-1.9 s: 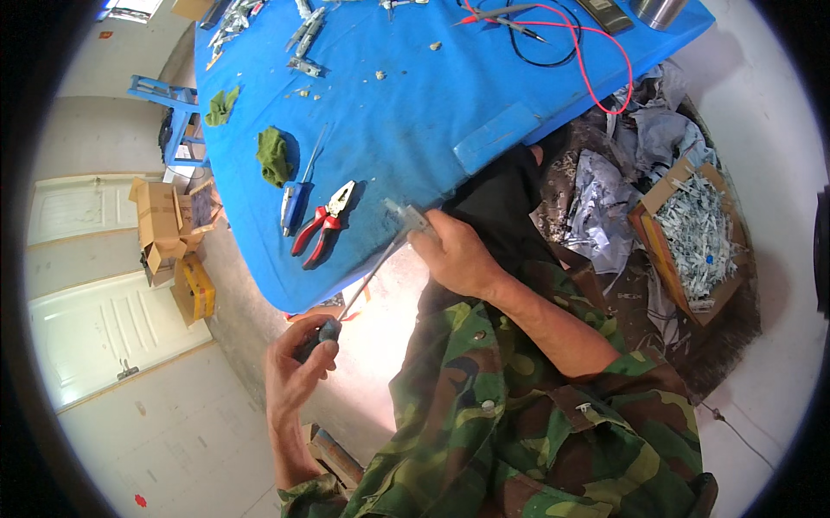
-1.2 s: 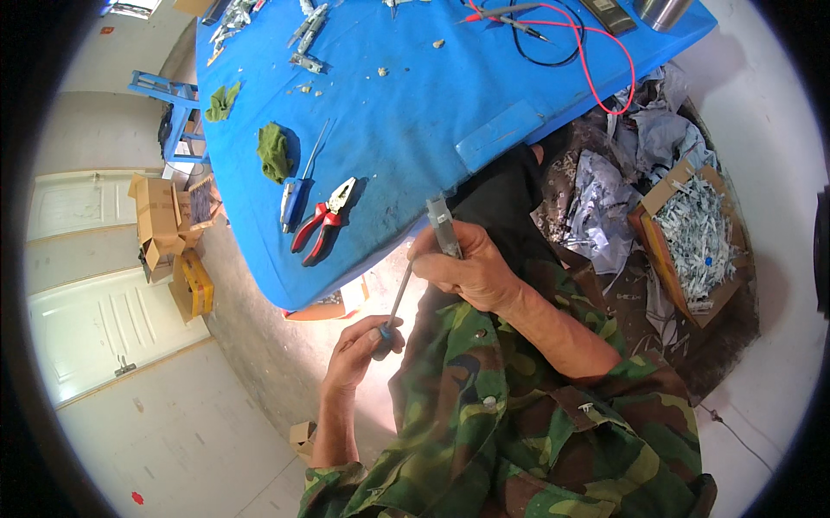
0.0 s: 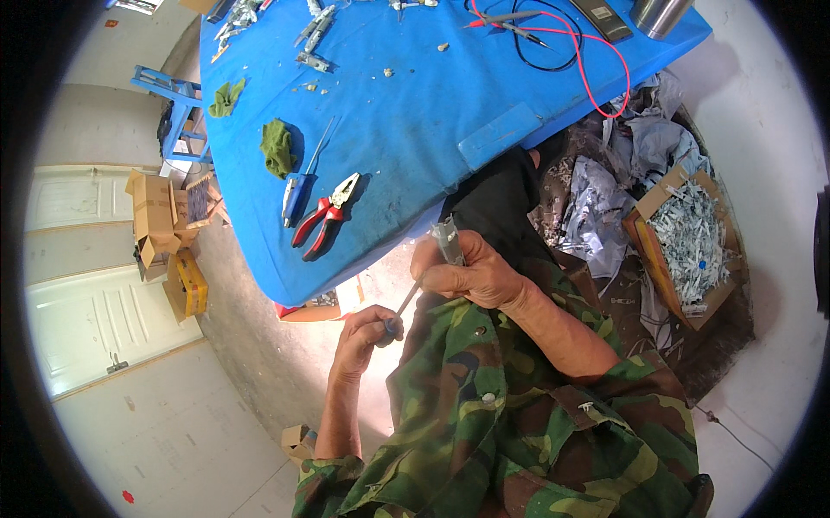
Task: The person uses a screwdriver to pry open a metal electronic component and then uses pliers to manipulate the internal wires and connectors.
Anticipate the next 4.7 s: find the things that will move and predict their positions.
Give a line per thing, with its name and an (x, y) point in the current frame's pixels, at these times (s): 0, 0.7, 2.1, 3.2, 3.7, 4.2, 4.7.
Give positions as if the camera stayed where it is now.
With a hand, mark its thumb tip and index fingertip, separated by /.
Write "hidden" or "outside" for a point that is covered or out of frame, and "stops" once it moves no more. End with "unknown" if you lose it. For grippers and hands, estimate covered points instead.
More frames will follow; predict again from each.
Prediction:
long screwdriver with dark green handle: (401, 308) (373, 296) (364, 290) (368, 291) (367, 288) stops
silver metal electronic component: (449, 243) (431, 206) stops
left hand: (380, 327)/(397, 323) (356, 328)/(360, 320) (354, 319)/(349, 309) (353, 319)/(358, 312) (358, 322)/(356, 308) (349, 323)/(342, 294) (351, 324)/(343, 302)
right hand: (427, 278)/(419, 275) (434, 225)/(421, 236) (427, 224)/(433, 239) (427, 227)/(435, 228) stops

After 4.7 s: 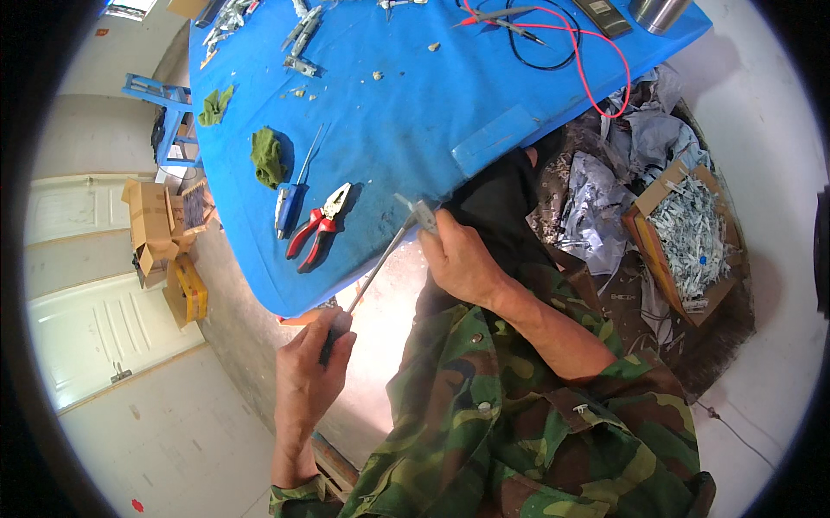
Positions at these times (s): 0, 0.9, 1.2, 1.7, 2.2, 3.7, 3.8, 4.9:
left hand: (348, 337)/(339, 316) (354, 332)/(347, 322) (347, 332)/(340, 314) (348, 324)/(346, 321) (345, 331)/(336, 315) (344, 323)/(340, 317) stops

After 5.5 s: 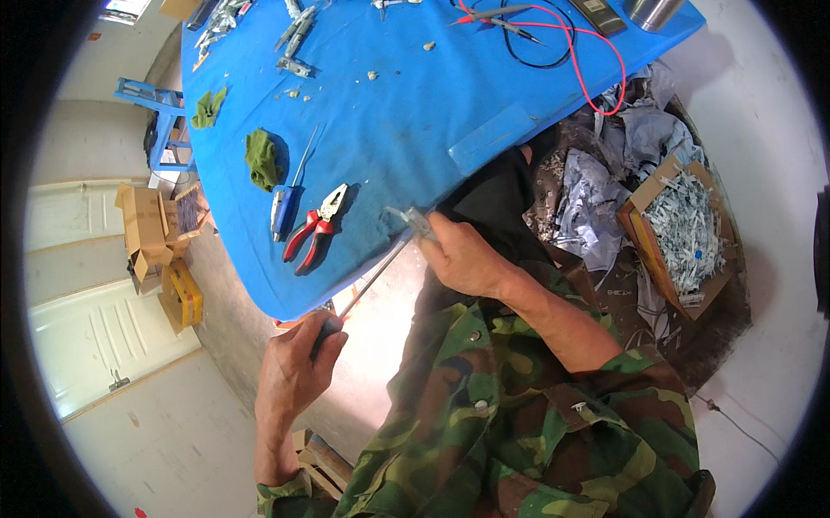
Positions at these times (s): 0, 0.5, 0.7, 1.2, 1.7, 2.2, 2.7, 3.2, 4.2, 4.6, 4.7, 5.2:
long screwdriver with dark green handle: (349, 306) (352, 305) (352, 305) (355, 306) (356, 307) (353, 304) (354, 303) (351, 299) (358, 297) (366, 295) (368, 293) (378, 287)
left hand: (340, 337)/(332, 323) (343, 336)/(336, 327) (344, 333)/(339, 331) (347, 337)/(339, 328) (348, 332)/(343, 330) (345, 333)/(335, 329) (345, 331)/(337, 327) (343, 324)/(336, 322) (348, 313)/(351, 329) (354, 312)/(360, 328) (356, 311)/(363, 327) (367, 300)/(376, 314)
right hand: (419, 239)/(429, 234) (419, 239)/(431, 236) (419, 240)/(432, 236) (419, 237)/(431, 234) (418, 237)/(430, 234) (419, 239)/(430, 237) (419, 241)/(432, 236) (418, 239)/(432, 237) (420, 237)/(429, 233) (419, 237)/(425, 238) (418, 238)/(424, 240) (424, 240)/(435, 250)

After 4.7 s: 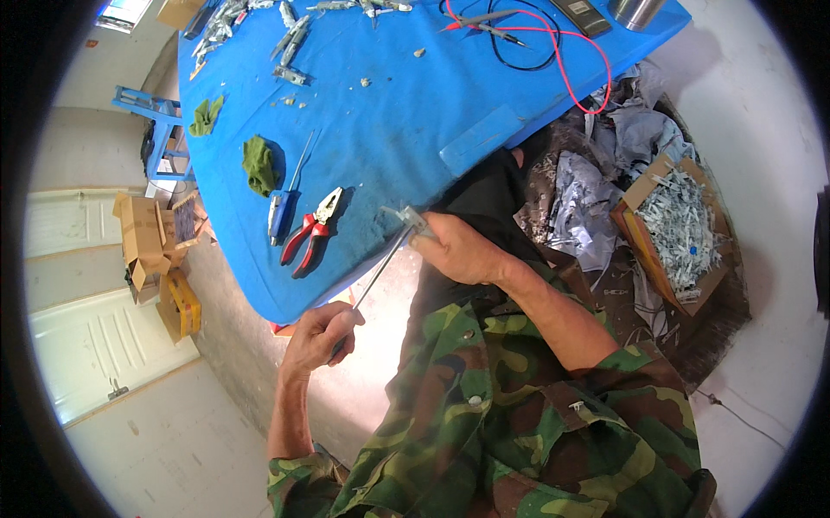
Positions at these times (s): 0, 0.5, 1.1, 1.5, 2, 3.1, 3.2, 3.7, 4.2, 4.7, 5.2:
long screwdriver with dark green handle: (363, 295) (371, 291) (394, 274) (375, 294) (407, 311) (404, 301) (404, 304) (381, 312) (332, 296) (378, 306) (384, 302)
silver metal electronic component: (416, 221) (419, 217) (422, 207) (450, 209) (447, 206) (444, 209) (442, 209) (437, 216) (430, 220) (435, 206) (437, 203)
left hand: (351, 313)/(358, 329) (362, 302)/(371, 317) (389, 285)/(400, 291) (374, 318)/(383, 316) (411, 349)/(404, 330) (412, 336)/(400, 318) (412, 337)/(400, 318) (382, 345)/(372, 324) (318, 322)/(317, 304) (368, 352)/(358, 319) (371, 342)/(359, 313)
right hand: (410, 240)/(417, 242) (416, 241)/(427, 251) (421, 229)/(442, 239) (454, 197)/(426, 219) (461, 200)/(444, 190) (454, 212)/(448, 198) (452, 214)/(446, 200) (442, 223)/(438, 206) (438, 228)/(433, 210) (446, 208)/(443, 204) (449, 202)/(442, 206)

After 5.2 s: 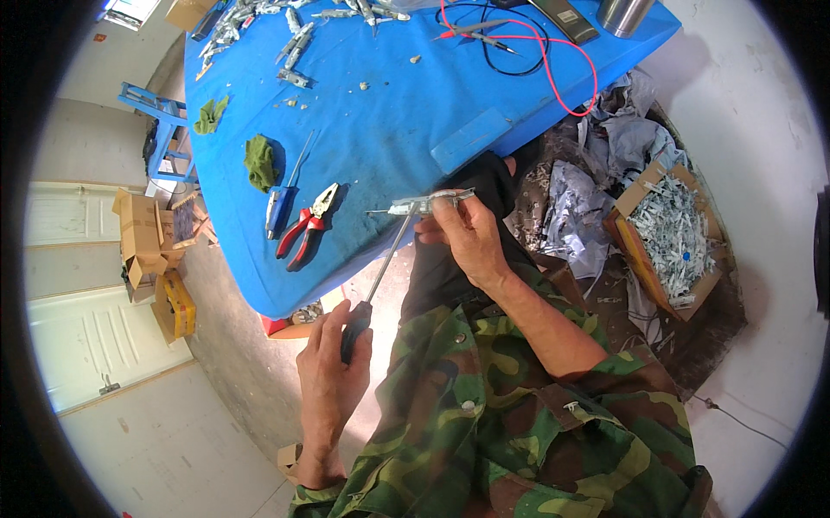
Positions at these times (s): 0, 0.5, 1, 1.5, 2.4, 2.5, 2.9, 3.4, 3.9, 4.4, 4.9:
long screwdriver with dark green handle: (372, 290) (373, 291) (344, 272) (316, 220) (279, 193) (283, 195) stops
silver metal electronic component: (427, 202) (425, 205) (417, 214) (410, 224) (437, 215) (435, 218) (433, 228) (424, 242) (423, 244) (414, 251) (415, 254)
left hand: (360, 334)/(348, 305) (357, 343)/(354, 317) (322, 310)/(316, 297) (295, 178)/(272, 189) (242, 215)/(249, 222) (258, 216)/(258, 218) (366, 253)/(351, 220) (425, 269)/(412, 250) (420, 268)/(411, 257) (402, 270)/(403, 258) (401, 273)/(404, 265)
right hand: (438, 201)/(432, 205) (430, 208)/(430, 205) (423, 223)/(423, 208) (419, 232)/(417, 212) (448, 218)/(444, 196) (447, 222)/(443, 197) (435, 238)/(432, 211) (430, 250)/(424, 230) (424, 256)/(425, 250) (417, 270)/(418, 262) (419, 272)/(417, 261)

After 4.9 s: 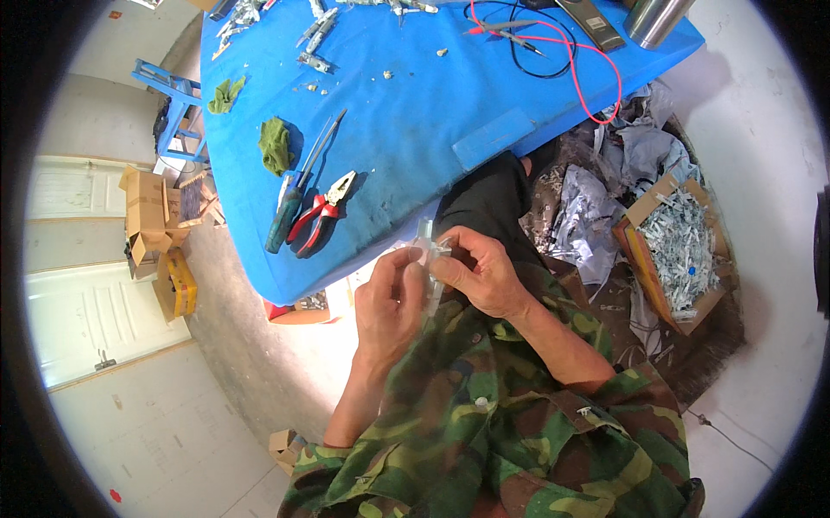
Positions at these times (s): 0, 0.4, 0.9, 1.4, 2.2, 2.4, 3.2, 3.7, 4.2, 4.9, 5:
silver metal electronic component: (429, 249) (435, 245) (432, 243) (434, 240) (452, 249) (453, 246) (475, 214) (497, 223) (519, 233) (469, 286) (468, 286)
thin metal casing bracket: hidden (426, 248) (423, 239) (419, 231) (386, 243) (387, 244) (335, 179) hidden hidden hidden hidden
left hand: (414, 267)/(416, 258) (420, 270)/(416, 244) (417, 263)/(415, 246) (428, 256)/(418, 240) (371, 249)/(385, 243) (372, 247)/(385, 243) (321, 164)/(333, 153) (577, 236)/(576, 184) (455, 264)/(450, 247) (451, 292)/(445, 282) (450, 291)/(444, 281)
right hand: (433, 267)/(431, 256) (435, 264)/(442, 256) (429, 263)/(442, 258) (434, 258)/(440, 253) (463, 236)/(434, 255) (465, 234)/(434, 246) (484, 231)/(466, 222) (505, 218)/(486, 218) (531, 228)/(503, 220) (482, 291)/(455, 290) (481, 290)/(455, 289)

